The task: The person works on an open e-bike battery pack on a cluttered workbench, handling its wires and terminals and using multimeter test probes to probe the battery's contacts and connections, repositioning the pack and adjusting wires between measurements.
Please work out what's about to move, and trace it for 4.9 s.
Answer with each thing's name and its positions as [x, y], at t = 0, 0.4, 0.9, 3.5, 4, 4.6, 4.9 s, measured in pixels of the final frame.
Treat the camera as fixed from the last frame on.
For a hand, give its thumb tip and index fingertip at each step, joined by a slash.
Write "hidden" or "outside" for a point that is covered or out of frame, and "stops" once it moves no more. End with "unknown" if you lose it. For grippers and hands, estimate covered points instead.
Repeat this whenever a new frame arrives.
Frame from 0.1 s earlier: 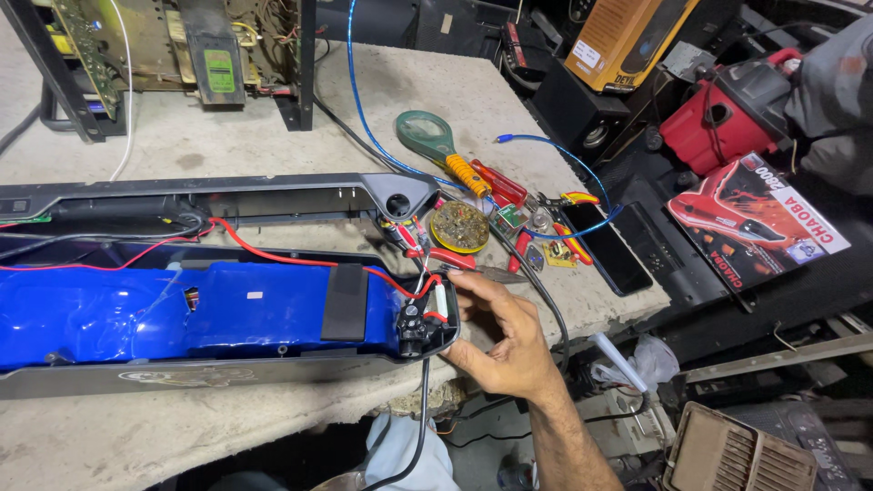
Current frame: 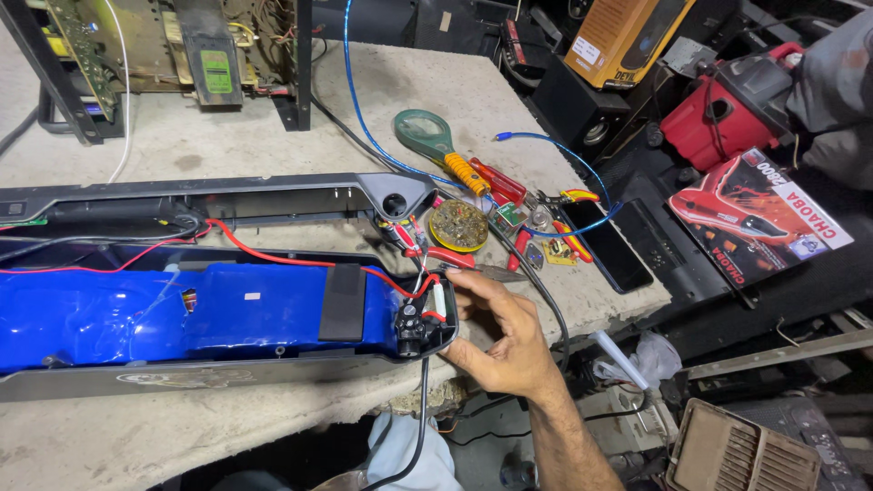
dark grey battery case lid: [191, 205] [186, 205] [220, 196] [199, 202] [208, 188] [182, 185] [163, 200]
left hand: [23, 223]/[37, 218] outside outside outside outside outside outside
right hand: [441, 342]/[453, 273] [438, 346]/[448, 272] [435, 344]/[446, 267] [456, 352]/[468, 259] [484, 266]/[466, 230] [444, 202]/[407, 217] [446, 197]/[427, 222]

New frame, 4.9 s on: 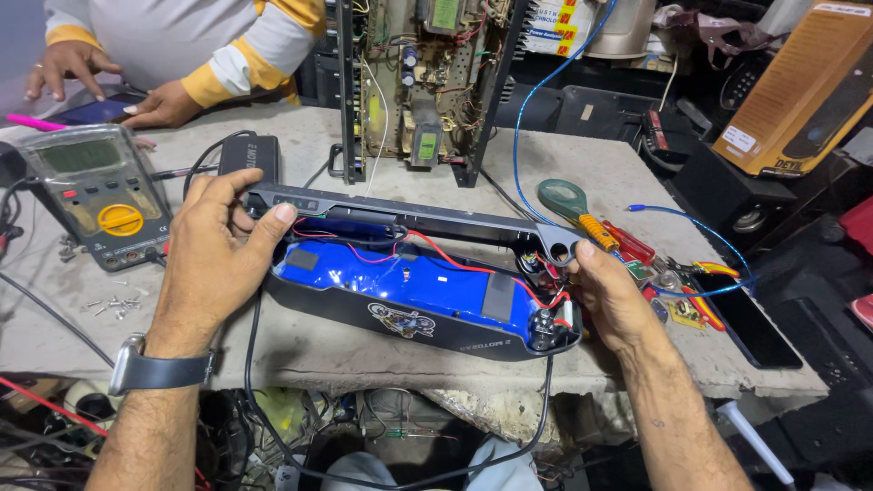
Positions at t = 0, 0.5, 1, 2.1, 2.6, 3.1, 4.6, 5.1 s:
battery pack case with blue cells: [416, 297] [416, 297] [416, 297] [416, 297] [410, 318] [415, 331] [434, 315] [434, 315]
dark grey battery case lid: [409, 221] [412, 240] [406, 231] [416, 265] [418, 255] [402, 267] stops
left hand: [286, 212]/[254, 175] [256, 232]/[243, 195] [256, 233]/[239, 193] [259, 269]/[252, 250] [269, 255]/[264, 231] [274, 339]/[258, 318] [103, 410]/[92, 410] [142, 350]/[132, 378]
right hand: [586, 246]/[566, 266] [574, 270]/[552, 246] [583, 251]/[554, 266] [561, 337]/[563, 264] [546, 329]/[570, 260] [548, 293]/[561, 213] unknown

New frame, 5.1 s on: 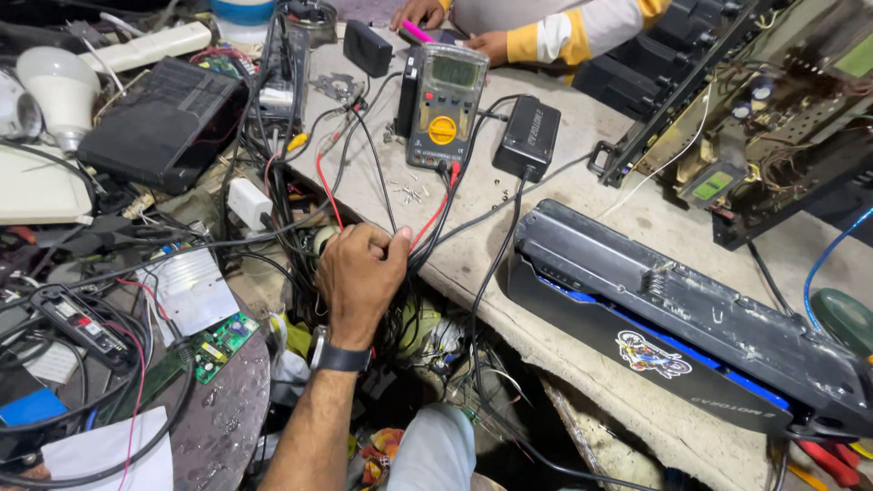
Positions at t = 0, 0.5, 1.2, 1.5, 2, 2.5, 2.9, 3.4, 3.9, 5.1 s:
grey test probe with black lead: hidden hidden [373, 273] [488, 293] outside [809, 279] [781, 295] [772, 314] [778, 311] [762, 302]
grey test probe with red lead: hidden hidden hidden hidden hidden hidden [635, 155] [635, 214] [651, 169] [694, 211]
left hand: [400, 239]/[382, 254] [363, 184]/[370, 175] [505, 453]/[497, 445] [368, 245]/[354, 237] [444, 163]/[446, 142] [475, 161]/[493, 135] [546, 180]/[579, 155] [662, 161]/[651, 173] [673, 183]/[668, 111] [692, 229]/[687, 201]

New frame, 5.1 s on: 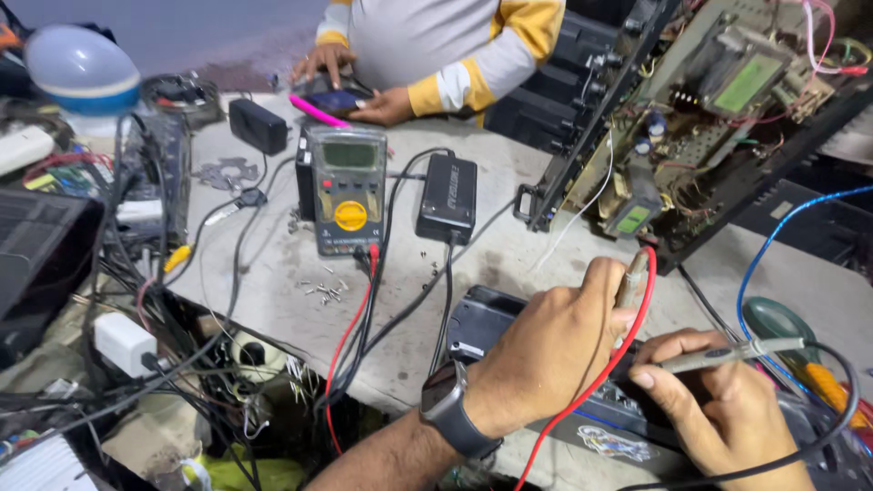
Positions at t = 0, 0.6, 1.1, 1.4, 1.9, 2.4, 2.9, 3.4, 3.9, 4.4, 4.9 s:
grey test probe with black lead: [709, 359] [687, 335] [684, 340] [681, 342] [683, 342] [702, 350] [717, 351] [746, 349] [715, 366] [701, 360] [685, 351]
grey test probe with red lead: [628, 293] [638, 283] [627, 287] [623, 289] [623, 288] [623, 310] [623, 313] [625, 310] [629, 299] [639, 292] [635, 291]
left hand: [630, 314]/[618, 281] [637, 314]/[615, 293] [633, 318]/[609, 294] [636, 320]/[603, 307] [634, 320]/[603, 306] [631, 328]/[610, 312] [631, 333]/[600, 311] [632, 337]/[602, 312] [619, 337]/[606, 308] [641, 330]/[605, 317] [638, 323]/[602, 320]
right hand: [644, 378]/[653, 375] [630, 362]/[640, 354] [626, 366]/[632, 364] [624, 368]/[633, 363] [626, 367]/[634, 365] [652, 367]/[648, 372] [659, 366]/[660, 360] [690, 361]/[685, 355] [649, 384]/[657, 379] [639, 378]/[644, 371] [631, 374]/[638, 365]

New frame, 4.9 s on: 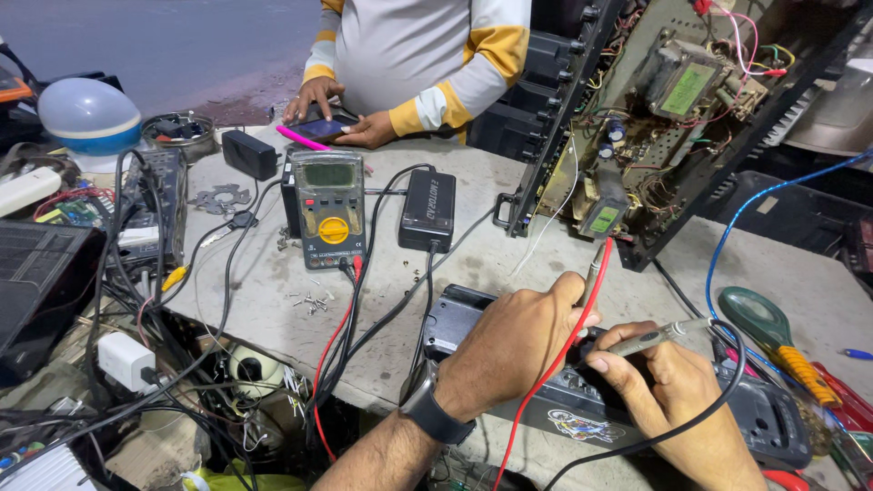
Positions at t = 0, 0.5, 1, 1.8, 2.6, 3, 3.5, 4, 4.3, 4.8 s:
grey test probe with black lead: [648, 338] [651, 353] [718, 348] [668, 358] [648, 348] [639, 356] [677, 352] [690, 344] [668, 375] [657, 302]
grey test probe with red lead: [591, 284] [585, 295] [587, 302] [587, 298] [588, 281] [581, 306] [583, 299] [581, 298] [594, 300] [647, 271]
left hand: [595, 313]/[565, 312] [585, 330]/[567, 319] [592, 330]/[568, 316] [590, 330]/[563, 317] [594, 318]/[563, 311] [589, 322]/[562, 312] [589, 326]/[571, 316] [594, 322]/[568, 319] [598, 328]/[575, 327] [573, 313]/[575, 304]
right hand: [600, 364]/[607, 355] [600, 371]/[605, 367] [666, 347]/[656, 346] [613, 374]/[615, 375] [598, 369]/[603, 365] [592, 374]/[596, 370] [624, 358]/[614, 365] [638, 350]/[623, 357] [606, 379]/[604, 357] [595, 324]/[585, 299]

